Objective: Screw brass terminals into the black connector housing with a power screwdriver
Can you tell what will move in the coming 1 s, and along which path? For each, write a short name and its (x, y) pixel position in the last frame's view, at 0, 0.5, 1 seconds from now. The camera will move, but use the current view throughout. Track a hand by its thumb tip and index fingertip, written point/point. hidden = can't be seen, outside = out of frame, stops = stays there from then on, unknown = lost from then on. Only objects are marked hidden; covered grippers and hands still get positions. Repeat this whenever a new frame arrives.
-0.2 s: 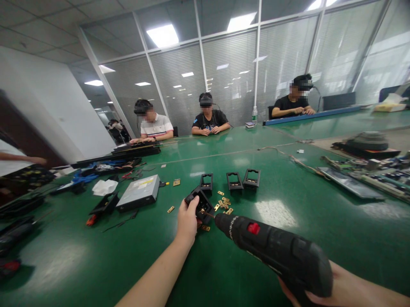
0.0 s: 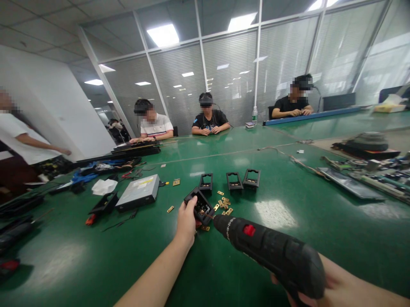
black cordless power screwdriver: (270, 252) (268, 237) (269, 235)
right hand: (293, 291)/(279, 284) (298, 271)/(287, 239) (306, 275)/(304, 258)

